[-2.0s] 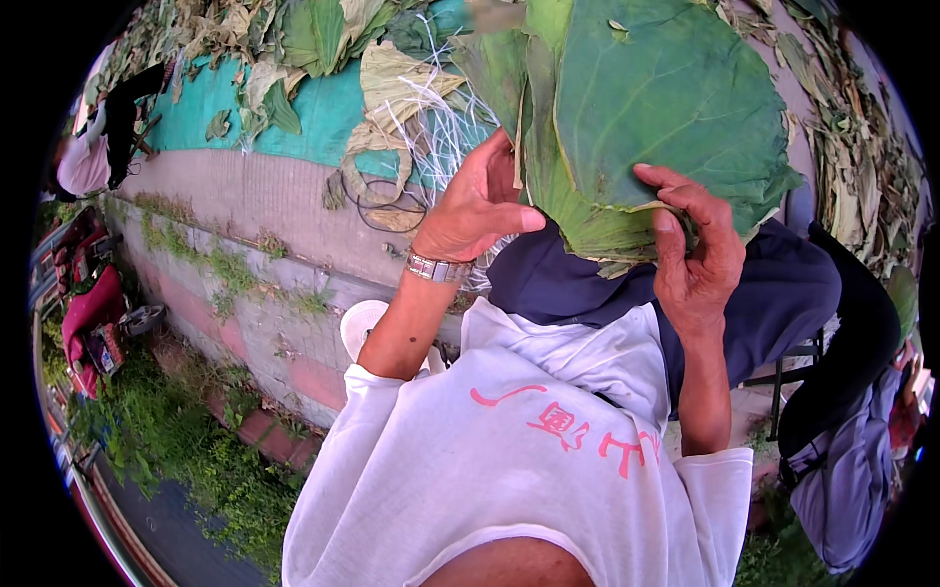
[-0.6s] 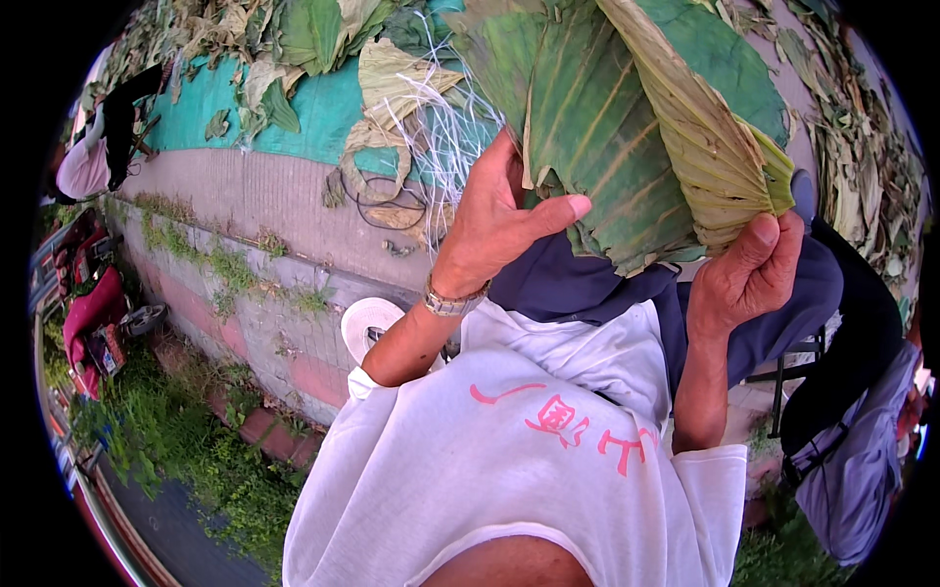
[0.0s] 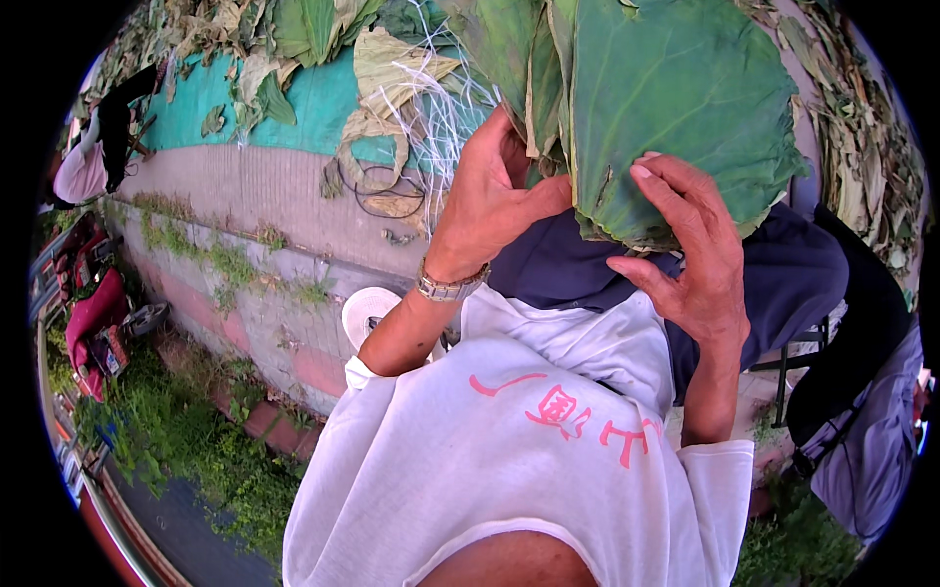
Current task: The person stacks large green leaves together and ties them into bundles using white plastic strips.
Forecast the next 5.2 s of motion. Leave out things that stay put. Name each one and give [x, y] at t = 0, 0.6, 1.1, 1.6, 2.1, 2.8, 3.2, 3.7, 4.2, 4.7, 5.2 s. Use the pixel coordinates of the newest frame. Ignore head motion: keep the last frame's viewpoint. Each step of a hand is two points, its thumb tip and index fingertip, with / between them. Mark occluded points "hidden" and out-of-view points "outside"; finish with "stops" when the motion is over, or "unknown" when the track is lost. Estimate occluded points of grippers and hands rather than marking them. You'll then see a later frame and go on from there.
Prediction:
stack of large green lotus leaves: [654, 110] [644, 109] [642, 107] [653, 106] [651, 110] [647, 111] [649, 112] [653, 109] [828, 110] [853, 182] [832, 184]
folded fan-shaped green lotus leaf: hidden hidden hidden hidden hidden hidden hidden [526, 85] [623, 88] [457, 15] [479, 80]
left hand: [593, 183]/[563, 100] [597, 190]/[570, 104] [591, 183]/[571, 96] [616, 159]/[578, 96] [604, 158]/[578, 100] [581, 198]/[569, 112] [605, 195]/[580, 111] [606, 189]/[584, 110] [555, 100]/[552, 52] [431, 65]/[420, 48] [452, 129]/[444, 126]
right hand: [618, 257]/[643, 176] [661, 202]/[672, 182] [712, 177]/[720, 168] [597, 243]/[640, 155] [635, 208]/[649, 165] [631, 228]/[656, 174] [632, 224]/[656, 171] [686, 199]/[694, 179] [914, 253]/[910, 220] unknown

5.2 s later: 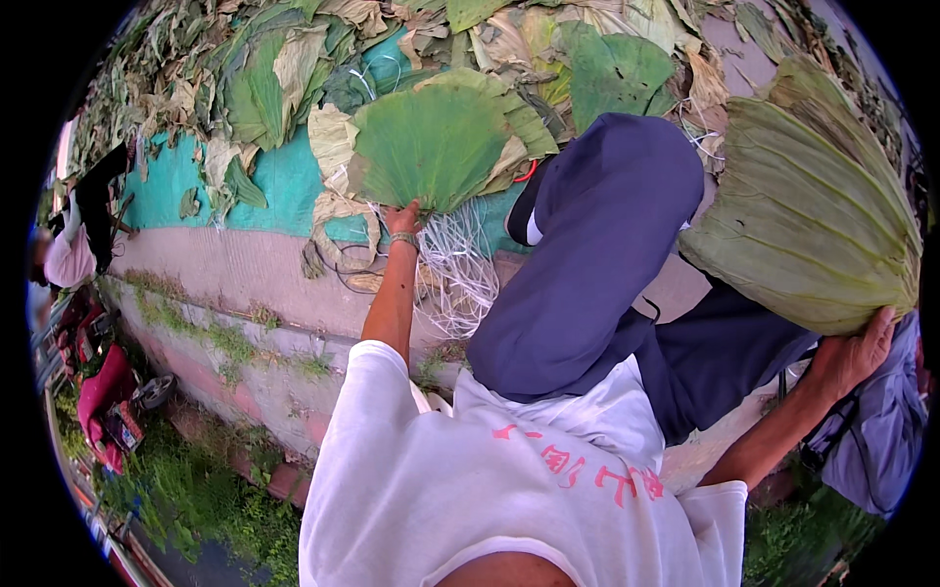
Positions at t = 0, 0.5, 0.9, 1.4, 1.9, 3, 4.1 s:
stack of large green lotus leaves: [808, 205] [681, 225] [586, 265] [589, 241] [591, 243] [511, 304] [464, 291]
white plastic tying strip: [705, 144] [705, 144] [705, 144] [705, 144] [705, 144] [673, 142] [696, 106]
left hand: [414, 198]/[406, 196] [478, 276]/[509, 229] [469, 322]/[477, 284] [473, 314]/[465, 263] [483, 316]/[471, 280] [459, 361]/[414, 317] [410, 365]/[406, 310]
right hand: [888, 314]/[885, 287] [633, 402]/[645, 391] [520, 403]/[523, 379] [667, 257]/[714, 210] [678, 249]/[696, 208] [678, 154]/[677, 135] [705, 152]/[695, 159]

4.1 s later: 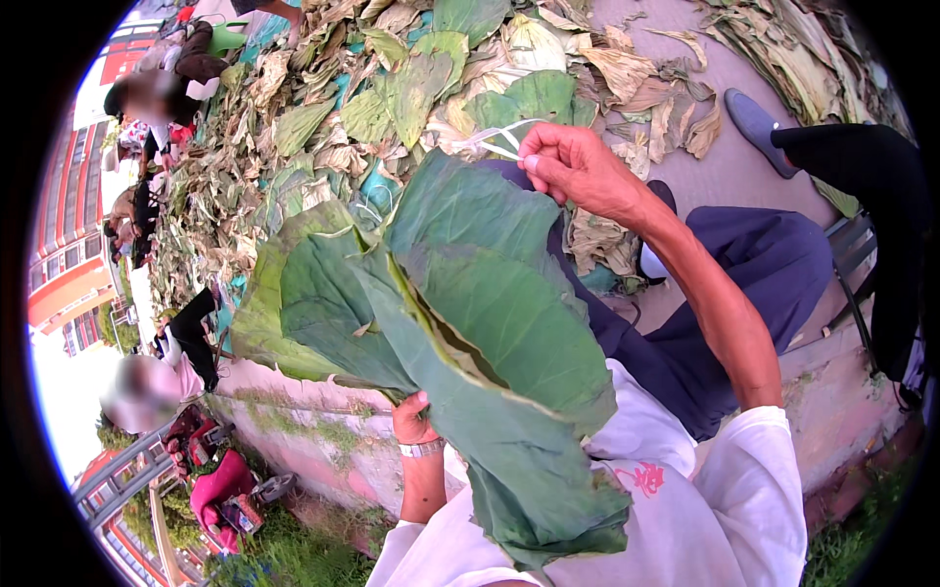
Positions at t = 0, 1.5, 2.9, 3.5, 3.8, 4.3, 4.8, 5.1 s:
stack of large green lotus leaves: [455, 345] [576, 407] [513, 343] [506, 343] [505, 340] [502, 335] [490, 350] [489, 355]
white plastic tying strip: [492, 139] hidden [610, 359] [573, 399] [526, 394] [484, 387] [432, 383] [442, 389]
left hand: [420, 405]/[417, 368] [474, 395]/[467, 350] [469, 358]/[467, 333] [474, 352]/[471, 324] [479, 349]/[478, 327] [476, 348]/[482, 322] [432, 397]/[429, 397] [449, 431]/[439, 431]
right hand: [518, 168]/[522, 178] [635, 326]/[618, 320] [583, 356]/[584, 356] [582, 383]/[557, 374] [565, 394]/[553, 388] [515, 378]/[504, 376] [498, 359]/[491, 355] [488, 356]/[487, 351]

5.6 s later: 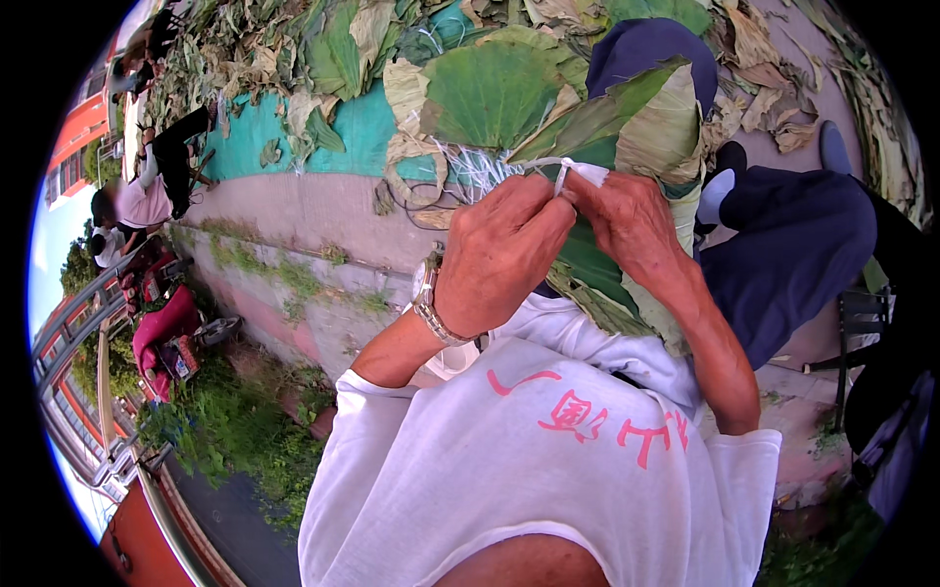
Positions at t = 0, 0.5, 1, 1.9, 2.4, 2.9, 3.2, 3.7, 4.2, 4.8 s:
stack of large green lotus leaves: [617, 176] [616, 159] [608, 158] [623, 164] stops
white plastic tying strip: [566, 169] [663, 146] [663, 171] [730, 122] [724, 127] [713, 132] [679, 174] [693, 184] [690, 197] [682, 200]
left hand: [569, 230]/[565, 224] [705, 325]/[727, 296] [760, 283]/[774, 260] [730, 187]/[754, 167] [607, 198]/[630, 174] [563, 193]/[582, 177] [556, 185]/[568, 171] [582, 191]/[590, 180] [623, 213]/[621, 189] [610, 224]/[615, 206]
right hand: [585, 208]/[580, 188] [579, 189]/[580, 190] [572, 201]/[581, 204] [597, 203]/[607, 213] [599, 203]/[598, 213] [597, 189]/[594, 206] [610, 199]/[610, 181] [647, 221]/[642, 202] [647, 225]/[641, 228] [647, 246]/[647, 231]

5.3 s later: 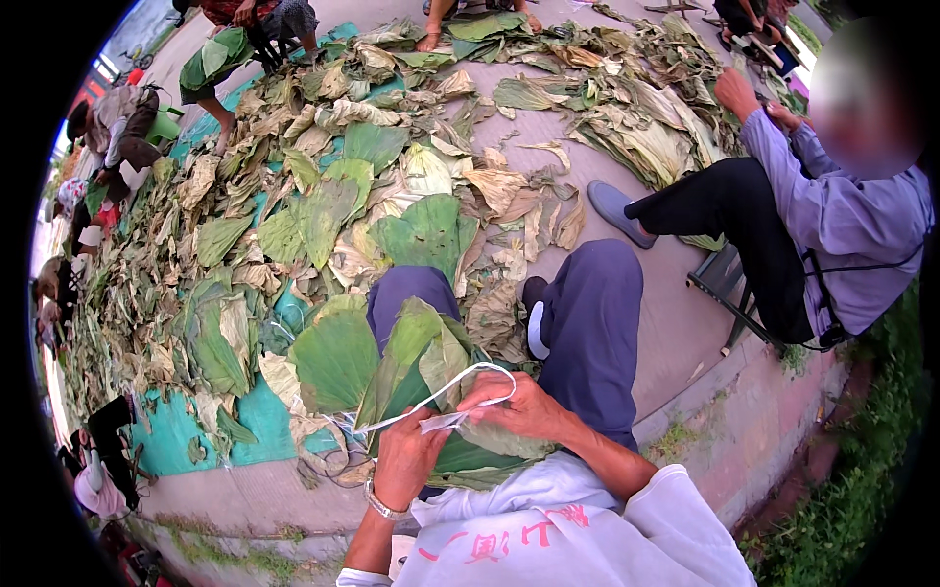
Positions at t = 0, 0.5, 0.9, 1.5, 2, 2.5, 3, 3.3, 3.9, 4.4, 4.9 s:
white plastic tying strip: [463, 376] [459, 370] [465, 378] [475, 359] [463, 367] [464, 423] [461, 429] [467, 414] [470, 409] [464, 402] [456, 386]
left hand: [446, 437]/[445, 425] [455, 430]/[460, 408] [472, 427]/[474, 401] [483, 439]/[488, 409] [492, 417]/[494, 415] [488, 401]/[498, 419] [482, 403]/[487, 411] [478, 403]/[481, 403] [463, 416]/[460, 412] [454, 414]/[453, 413] [446, 406]/[449, 406]
right hand: [473, 418]/[464, 410] [491, 403]/[484, 396] [506, 407]/[500, 402] [518, 399]/[512, 396] [516, 407]/[513, 401] [514, 405]/[506, 399] [507, 407]/[499, 404] [508, 399]/[504, 392] [504, 376]/[507, 377] [504, 376]/[510, 381] [496, 389]/[505, 390]

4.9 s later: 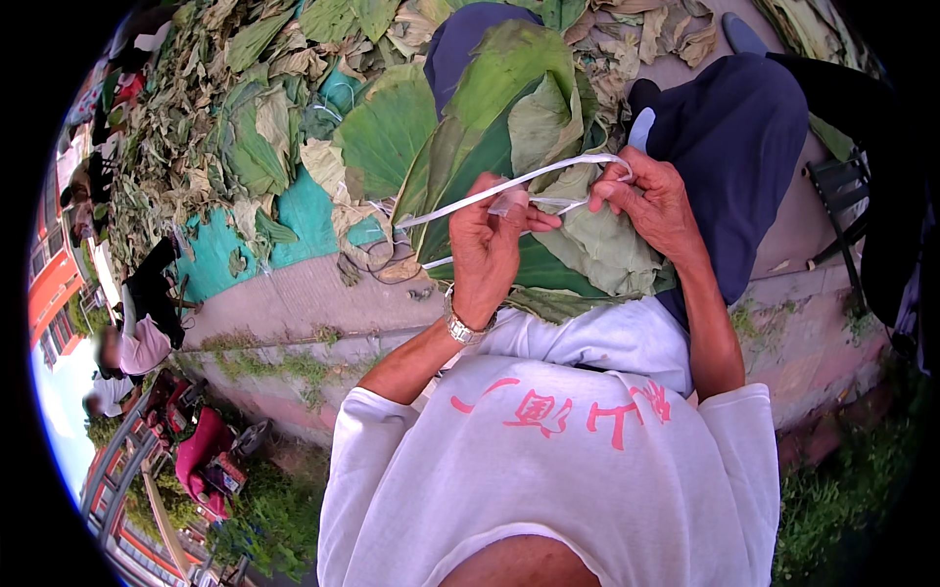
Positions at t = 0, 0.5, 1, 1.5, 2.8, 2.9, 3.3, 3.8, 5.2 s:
white plastic tying strip: [543, 172] [537, 226] [548, 225] [546, 200] [556, 162] [553, 175] [563, 197] [548, 177] [549, 186]
left hand: [525, 197]/[529, 197] [554, 232]/[557, 225] [585, 228]/[599, 214] [577, 209]/[583, 194] [575, 211]/[587, 179] [575, 212]/[586, 180] [588, 226]/[596, 203] [582, 203]/[588, 192] [576, 193]/[575, 186]
right hand: [599, 189]/[610, 194] [583, 212]/[587, 203] [594, 228]/[590, 207] [600, 202]/[600, 195] [600, 201]/[596, 201] [605, 194]/[597, 196] [613, 193]/[598, 190] [611, 206]/[606, 199] [608, 194]/[612, 187]

